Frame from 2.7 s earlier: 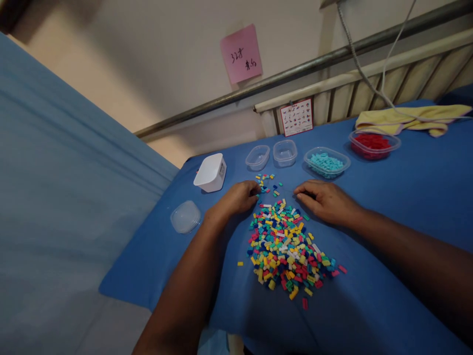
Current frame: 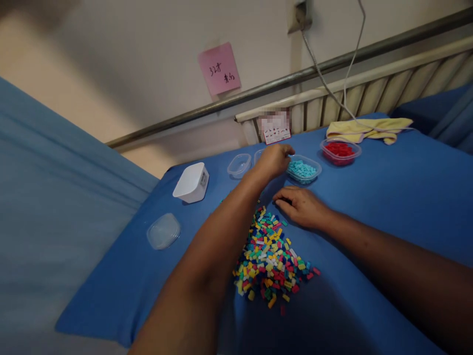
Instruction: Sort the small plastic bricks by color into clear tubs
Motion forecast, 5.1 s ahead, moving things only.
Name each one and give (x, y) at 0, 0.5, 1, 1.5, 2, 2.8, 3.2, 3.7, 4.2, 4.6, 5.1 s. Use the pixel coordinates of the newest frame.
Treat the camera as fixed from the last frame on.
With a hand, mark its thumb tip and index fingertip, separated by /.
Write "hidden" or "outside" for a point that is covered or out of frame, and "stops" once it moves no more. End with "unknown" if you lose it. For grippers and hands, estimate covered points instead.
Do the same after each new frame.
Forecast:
left hand: (286, 159)/(295, 155) (246, 193)/(250, 192) (236, 192)/(239, 193) (241, 194)/(245, 193) (270, 171)/(270, 174) (247, 188)/(254, 187) (252, 182)/(254, 182) (254, 187)/(259, 183) (279, 167)/(285, 162) (268, 162)/(275, 155) (226, 188)/(231, 185)

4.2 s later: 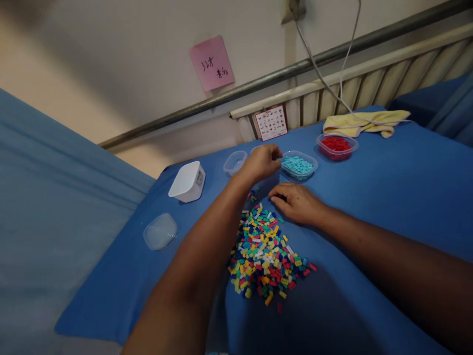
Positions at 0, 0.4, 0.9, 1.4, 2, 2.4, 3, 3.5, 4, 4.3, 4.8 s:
left hand: (275, 165)/(281, 159) (264, 160)/(271, 152) (223, 187)/(228, 183) (242, 183)/(243, 183) (268, 159)/(270, 160) (221, 182)/(225, 182) (234, 184)/(254, 190) (247, 200)/(260, 201) (235, 215)/(247, 206) (299, 317)/(293, 259) (299, 304)/(305, 270)
right hand: (273, 199)/(269, 201) (274, 200)/(270, 202) (276, 202)/(272, 202) (274, 200)/(271, 202) (274, 199)/(270, 202) (275, 200)/(271, 202) (277, 198)/(272, 198) (278, 197)/(273, 197) (279, 197)/(271, 196) (270, 217)/(257, 210) (275, 202)/(270, 212)

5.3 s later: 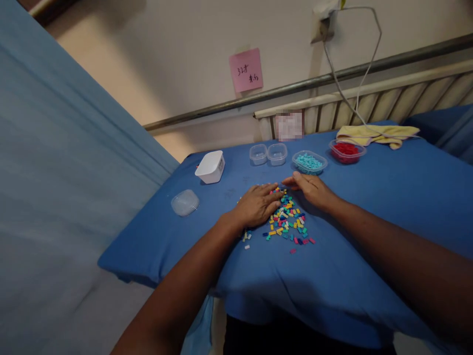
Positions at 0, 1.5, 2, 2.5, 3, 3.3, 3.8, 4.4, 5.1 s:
pile of mixed-color plastic bricks: (281, 214) (272, 203) (270, 200) (269, 200) (270, 204) (265, 197) (267, 202) (268, 202) (263, 199)
left hand: (280, 204)/(284, 193) (279, 203)/(270, 182) (251, 176)/(257, 186) (258, 169)/(269, 180) (281, 194)/(282, 182) (291, 207)/(291, 190) (262, 182)/(262, 172) (273, 195)/(274, 182) (227, 168)/(238, 172)
right hand: (293, 173)/(283, 185) (286, 177)/(277, 183) (284, 176)/(274, 180) (289, 175)/(274, 177) (290, 174)/(278, 176) (290, 173)/(278, 176) (301, 167)/(295, 170) (321, 162)/(328, 149) (314, 169)/(327, 155)

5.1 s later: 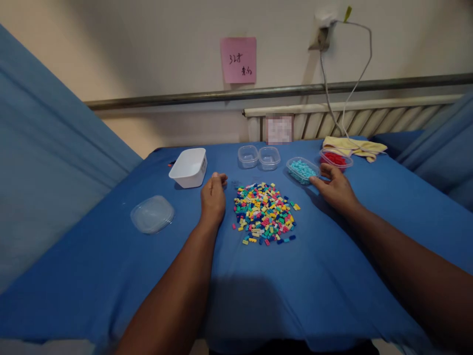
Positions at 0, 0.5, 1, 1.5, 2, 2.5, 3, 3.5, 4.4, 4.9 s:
clear tub of turquoise bricks: (302, 171) (301, 168) (302, 167) (302, 167) (308, 162) (315, 157) (319, 159) stops
clear plastic tub: (269, 158) (269, 158) (269, 158) (269, 158) (269, 158) (269, 158) (269, 158) (303, 180) (310, 182) (310, 182)
left hand: (215, 172)/(227, 176) (221, 171)/(230, 175) (222, 171)/(229, 176) (223, 171)/(228, 176) (228, 173)/(231, 177) (230, 176)/(234, 179) (232, 178)/(237, 182) (242, 184)/(245, 180) (235, 184)/(240, 180) (237, 185)/(241, 181)
right hand: (309, 177)/(319, 164) (302, 175)/(314, 163) (333, 163)/(335, 159) (341, 158)/(338, 158) (312, 171)/(309, 171) (317, 167)/(313, 162) (277, 169)/(273, 162) (322, 187)/(317, 184) (287, 220)/(281, 219) (283, 217)/(279, 212)

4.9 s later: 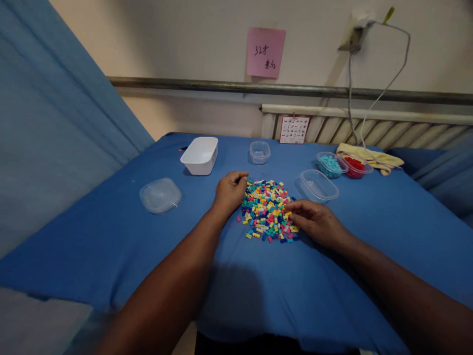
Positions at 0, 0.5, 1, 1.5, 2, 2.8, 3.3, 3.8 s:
left hand: (245, 178)/(249, 175) (261, 189)/(265, 189) (272, 226)/(278, 219) (255, 212)/(260, 214) (270, 225)/(273, 223) (270, 228)/(273, 231) (270, 222)/(272, 223) (273, 210)/(275, 215)
right hand: (288, 216)/(284, 211) (296, 215)/(289, 213) (290, 229)/(283, 223) (306, 212)/(293, 207) (298, 219)/(289, 215) (290, 226)/(282, 218) (292, 227)/(288, 227) (292, 227)/(287, 231)

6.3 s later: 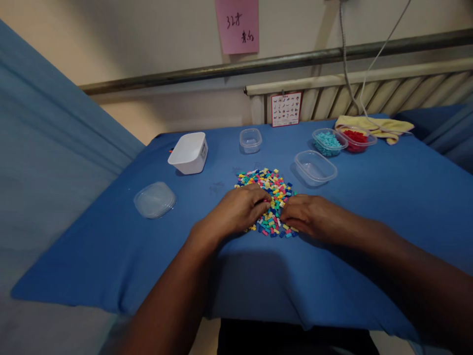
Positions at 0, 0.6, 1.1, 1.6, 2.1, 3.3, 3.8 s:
small bunch of pink bricks: hidden (257, 187) (260, 188) (276, 190) (286, 192) (305, 170) (305, 170)
left hand: (270, 205)/(271, 209) (262, 190)/(262, 194) (265, 189)/(265, 192) (279, 188)/(278, 191) (290, 192)/(294, 190) (269, 221)/(271, 229) (278, 230)/(276, 233)
right hand: (284, 223)/(284, 229) (306, 183)/(303, 176) (330, 162)/(330, 155) (295, 197)/(288, 190) (289, 199)/(281, 193) (297, 226)/(293, 228) (302, 224)/(300, 227)

